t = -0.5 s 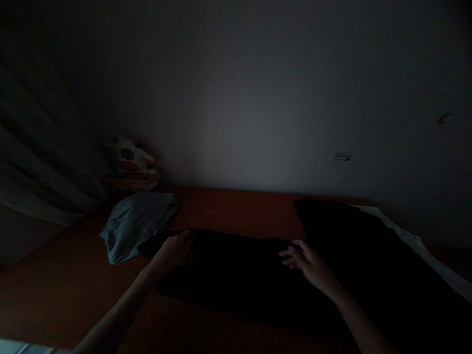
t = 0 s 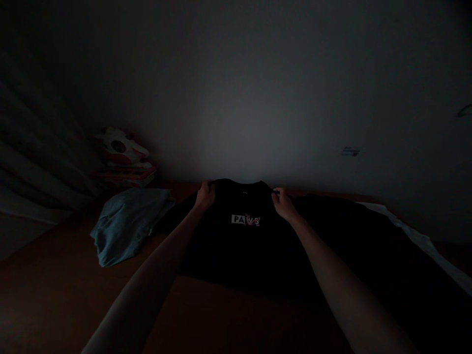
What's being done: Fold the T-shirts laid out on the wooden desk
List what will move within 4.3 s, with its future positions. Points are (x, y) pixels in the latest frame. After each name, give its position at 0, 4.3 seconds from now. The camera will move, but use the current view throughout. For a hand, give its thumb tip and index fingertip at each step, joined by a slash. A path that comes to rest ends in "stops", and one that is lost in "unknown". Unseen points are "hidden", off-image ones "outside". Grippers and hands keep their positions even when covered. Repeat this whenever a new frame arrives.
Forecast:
black T-shirt with PAWS print: (247, 244) (245, 257)
right hand: (268, 196)/(270, 189) (381, 307)/(369, 290)

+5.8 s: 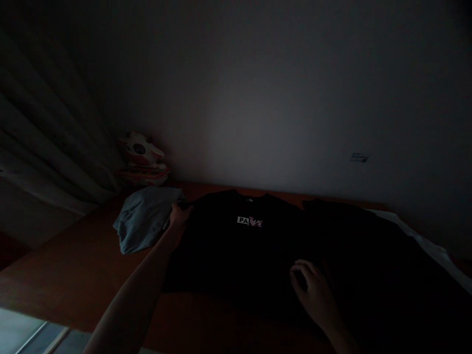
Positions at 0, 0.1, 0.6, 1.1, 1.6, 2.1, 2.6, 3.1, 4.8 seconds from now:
black T-shirt with PAWS print: (243, 254) (243, 252) (243, 254) (239, 252) (239, 253) (239, 252) (242, 255) (242, 256) (240, 266)
left hand: (193, 206)/(182, 201) (192, 204)/(184, 197) (207, 235)/(216, 221) (206, 235)/(214, 229) (208, 239)/(213, 233) (222, 207)/(226, 204) (229, 203)/(235, 200) (226, 198)/(230, 196) (218, 227)/(217, 217)
right hand: (293, 274)/(291, 272) (292, 274)/(291, 273) (292, 273)/(292, 274) (244, 226)/(248, 229) (247, 219)/(247, 218) (244, 223)/(242, 220) (243, 224)/(240, 218) (243, 224)/(241, 216) (268, 232)/(266, 227)

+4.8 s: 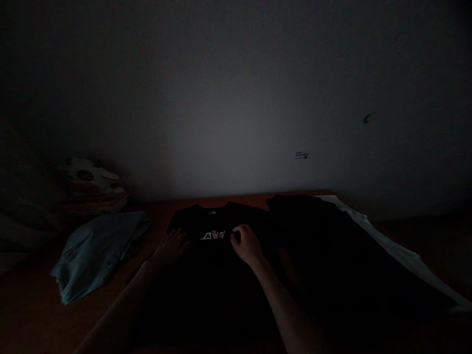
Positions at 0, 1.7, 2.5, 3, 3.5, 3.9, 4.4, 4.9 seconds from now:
black T-shirt with PAWS print: (212, 277) (204, 279) (204, 281) (203, 281) (206, 278) (202, 272) (205, 268) (209, 277)
right hand: (233, 237)/(232, 232) (260, 255)/(252, 247) (248, 253)/(248, 245) (252, 257)/(246, 252) (254, 252)/(253, 251) (254, 255)/(254, 254) (252, 251)/(248, 250) (245, 259)/(245, 246)

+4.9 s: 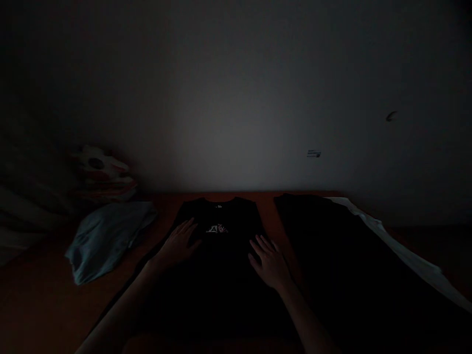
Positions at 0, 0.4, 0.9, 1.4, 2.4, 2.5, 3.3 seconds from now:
black T-shirt with PAWS print: (212, 270) (215, 270) (214, 271) (218, 266) (214, 279) (214, 280) (218, 273)
left hand: (199, 242)/(198, 227) (177, 261)/(178, 248) (148, 306)/(153, 279) (142, 313)/(151, 291) (96, 345)/(101, 331) (96, 353)/(103, 339) (177, 250)/(180, 237)
right hand: (250, 256)/(250, 242) (250, 261)/(251, 245) (275, 295)/(273, 270) (287, 301)/(282, 285) (325, 320)/(322, 305) (325, 327)/(321, 312) (263, 265)/(265, 247)

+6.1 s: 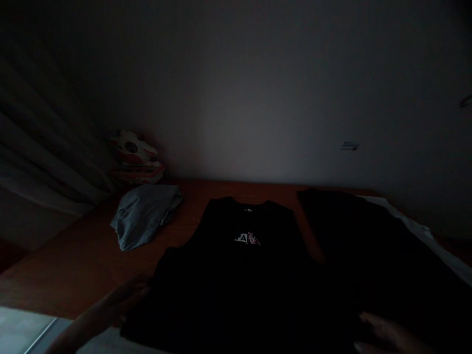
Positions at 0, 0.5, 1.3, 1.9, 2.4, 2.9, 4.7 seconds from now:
black T-shirt with PAWS print: (247, 280) (247, 278) (250, 244) (247, 245) (246, 269) (242, 260) (353, 246)
left hand: (143, 283)/(148, 277) (171, 251)/(174, 244) (196, 195)/(191, 191) (206, 251)/(209, 233) (231, 260)/(238, 242) (203, 232)/(204, 224) (273, 168)/(267, 169)

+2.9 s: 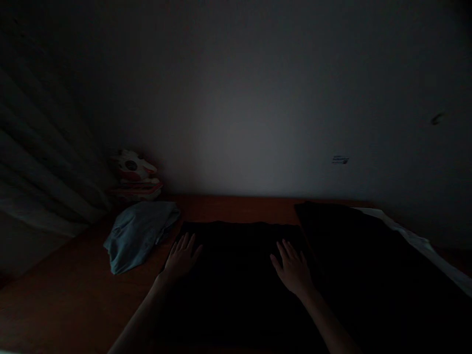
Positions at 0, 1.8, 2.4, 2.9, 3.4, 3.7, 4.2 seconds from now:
black T-shirt with PAWS print: (237, 280) (342, 262) outside (298, 255) stops
left hand: (199, 250)/(200, 241) (268, 182)/(263, 183) (342, 255)/(344, 252) (241, 249)/(240, 251) (232, 247)/(234, 246) (220, 236)/(221, 230) (229, 265)/(231, 261)
right hand: (271, 254)/(277, 243) (372, 278)/(366, 261) (445, 318)/(455, 308) (382, 295)/(382, 282) (257, 246)/(258, 253) (261, 241)/(264, 249) (260, 242)/(263, 253)

